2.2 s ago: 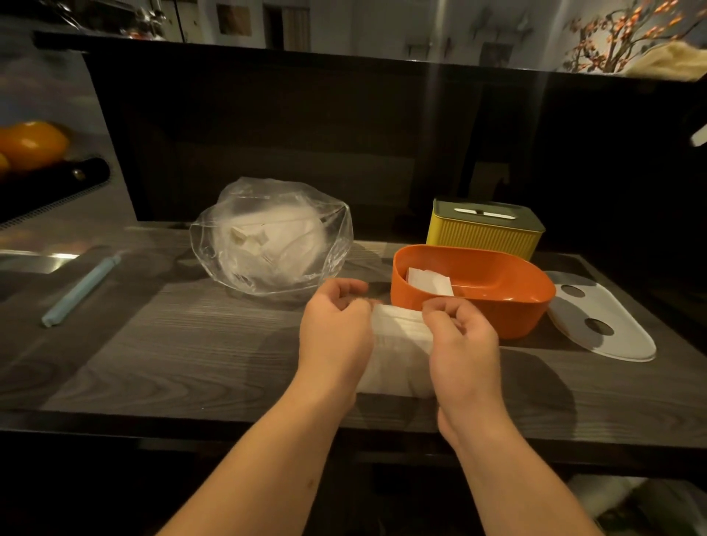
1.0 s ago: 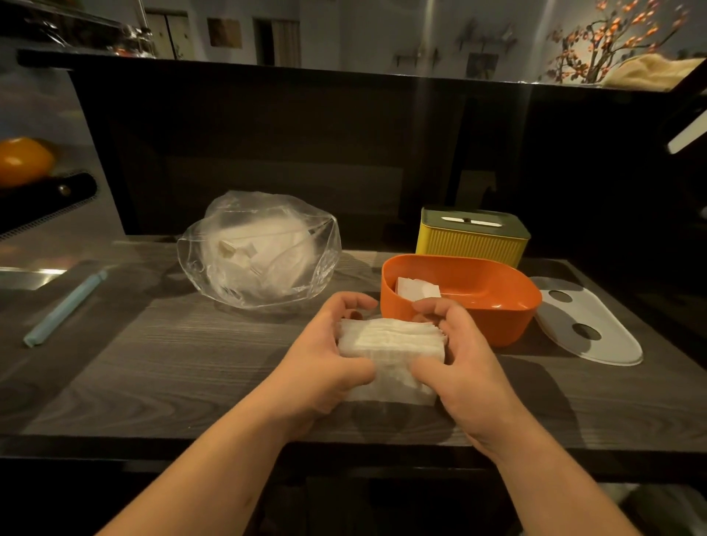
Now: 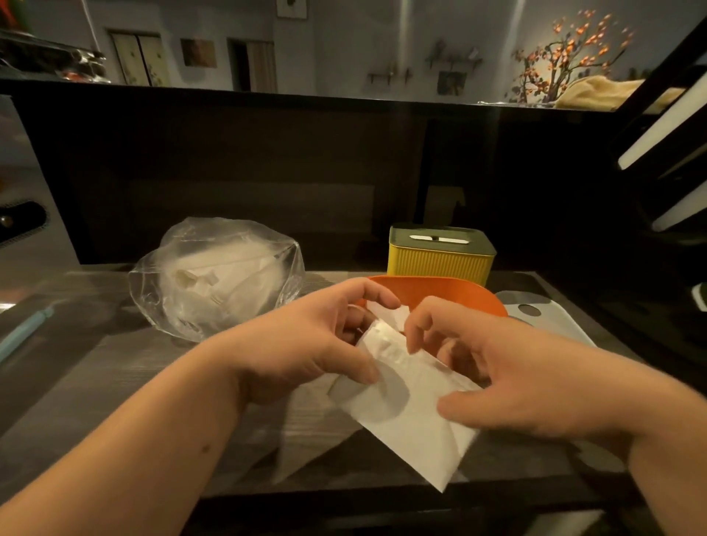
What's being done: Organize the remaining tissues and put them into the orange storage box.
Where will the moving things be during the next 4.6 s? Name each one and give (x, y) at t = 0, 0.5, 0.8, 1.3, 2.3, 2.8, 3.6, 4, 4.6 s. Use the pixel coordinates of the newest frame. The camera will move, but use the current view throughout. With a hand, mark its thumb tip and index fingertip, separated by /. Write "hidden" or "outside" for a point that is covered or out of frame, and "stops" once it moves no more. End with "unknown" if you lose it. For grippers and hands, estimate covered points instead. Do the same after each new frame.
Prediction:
stack of white tissues: (411, 403) (486, 320) (476, 292) (433, 322) (428, 347) (430, 345) (440, 326) stops
left hand: (372, 383)/(405, 309) (427, 291)/(426, 252) (397, 352)/(413, 335) (413, 409)/(404, 369) (396, 411)/(400, 375) (393, 413)/(396, 376) (208, 268)/(227, 264) (195, 301)/(215, 243) (228, 288)/(232, 277)
right hand: (421, 411)/(401, 348) (507, 341)/(472, 281) (487, 306)/(469, 258) (451, 346)/(418, 299) (438, 360)/(393, 355) (455, 348)/(393, 346) (244, 284)/(223, 272) (260, 313)/(269, 249) (251, 300)/(253, 282)

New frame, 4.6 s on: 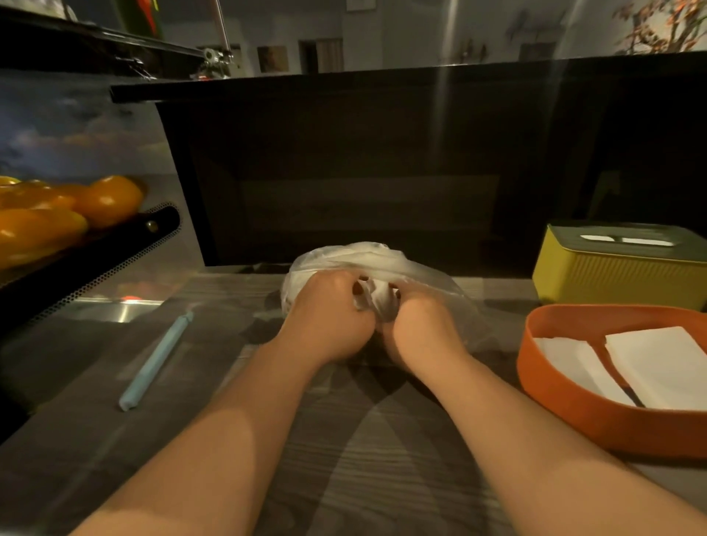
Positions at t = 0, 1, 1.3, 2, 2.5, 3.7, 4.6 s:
stack of white tissues: (377, 296) (363, 308) (380, 324) (397, 380) (399, 380) (399, 380) (407, 430)
left hand: (369, 300)/(378, 288) (349, 309)/(371, 253) (374, 333)/(378, 292) (399, 399)/(385, 329) (382, 385)/(382, 326) (382, 377)/(383, 322) (372, 395)/(385, 338)
right hand: (390, 314)/(387, 291) (383, 303)/(374, 268) (385, 331)/(376, 300) (415, 386)/(408, 343) (415, 373)/(405, 348) (415, 374)/(409, 336) (424, 404)/(405, 358)

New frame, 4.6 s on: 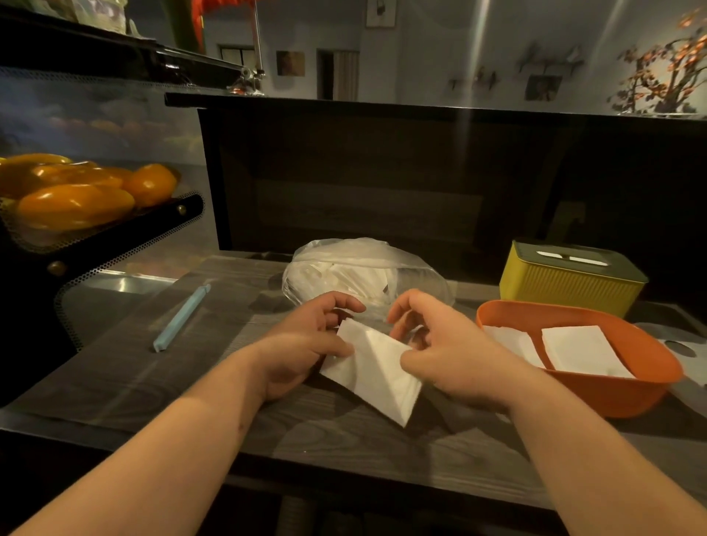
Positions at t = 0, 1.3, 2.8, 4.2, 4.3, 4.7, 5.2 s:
stack of white tissues: (376, 369) (527, 333) (515, 336) stops
stack of white tissues: hidden hidden hidden (348, 271) (350, 269) (382, 289) (380, 309)
left hand: (354, 353)/(368, 312) (498, 334)/(498, 329) (406, 299)/(418, 305) (336, 284)/(347, 240) (343, 290)/(349, 236) (367, 297)/(377, 261) (369, 306)/(375, 285)
right hand: (391, 357)/(380, 322) (535, 355)/(514, 311) (476, 293)/(463, 284) (361, 266)/(362, 261) (359, 265)/(360, 273) (406, 280)/(394, 270) (391, 293)/(387, 277)

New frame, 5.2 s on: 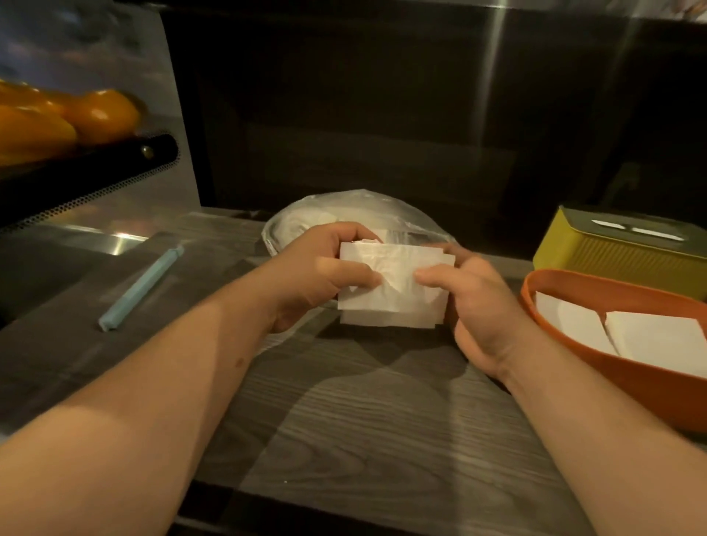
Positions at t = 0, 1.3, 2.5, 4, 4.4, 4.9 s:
stack of white tissues: (393, 285) (416, 300) (424, 376) (567, 310) (570, 316) (576, 311)
left hand: (379, 281)/(387, 254) (392, 305)/(405, 257) (401, 328)/(435, 256) (530, 331)/(549, 309) (540, 335)/(558, 305) (340, 237)/(347, 237)
right hand: (408, 265)/(404, 244) (432, 291)/(435, 256) (442, 383)/(397, 305) (593, 332)/(563, 286) (566, 353)/(528, 292) (380, 260)/(366, 220)

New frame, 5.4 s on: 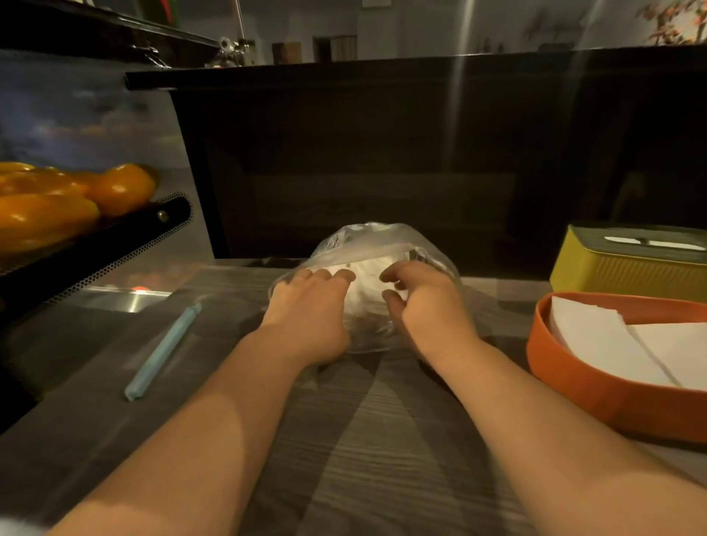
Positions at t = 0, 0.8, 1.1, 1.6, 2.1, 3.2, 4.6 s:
stack of white tissues: hidden (369, 304) (369, 306) (377, 279) (428, 338) (528, 446) (529, 459)
left hand: (342, 325)/(351, 266) (347, 322)/(362, 284) (341, 323)/(357, 296) (371, 305)/(366, 238) (417, 362)/(408, 313) (524, 484)/(536, 399) (500, 470)/(515, 406)
right hand: (386, 289)/(380, 267) (386, 297)/(379, 295) (386, 296)/(383, 296) (416, 256)/(398, 247) (503, 322)/(477, 323) (561, 462)/(581, 396) (579, 471)/(587, 409)

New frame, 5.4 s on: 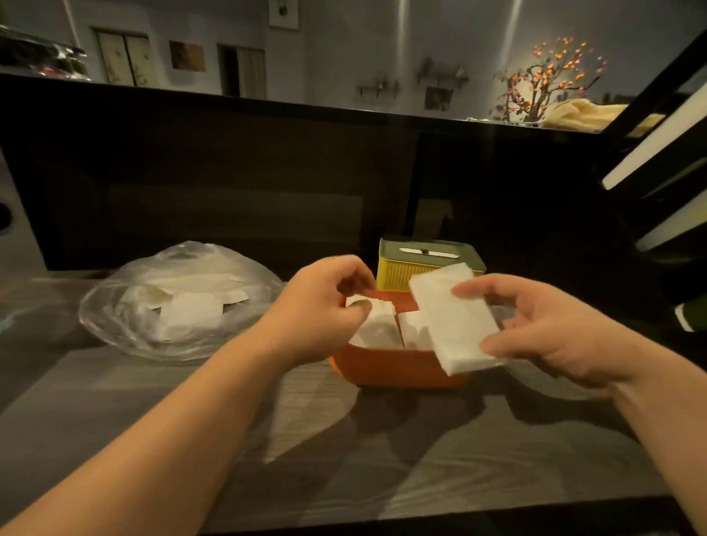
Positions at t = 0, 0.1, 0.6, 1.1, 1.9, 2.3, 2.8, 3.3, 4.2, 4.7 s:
stack of white tissues: (455, 317) (465, 302) (425, 323) (423, 330) (437, 322) stops
stack of white tissues: hidden hidden hidden hidden hidden (188, 305) (182, 313) (186, 309) (210, 304) (301, 375)
left hand: (375, 300)/(384, 285) (376, 310)/(397, 301) (368, 333)/(394, 323) (372, 336)/(397, 322) (161, 285)/(198, 269) (161, 326)/(186, 276) (153, 343)/(178, 283) (144, 330)/(177, 329) (193, 315)/(213, 241) (288, 357)/(288, 343)
right hand: (468, 358)/(443, 293) (474, 338)/(456, 279) (435, 346)/(412, 302) (424, 337)/(400, 311) (212, 308)/(189, 306) (197, 322)/(195, 286) (195, 327)/(194, 309) (194, 300)/(206, 287) (234, 293)/(221, 288) (313, 360)/(318, 334)

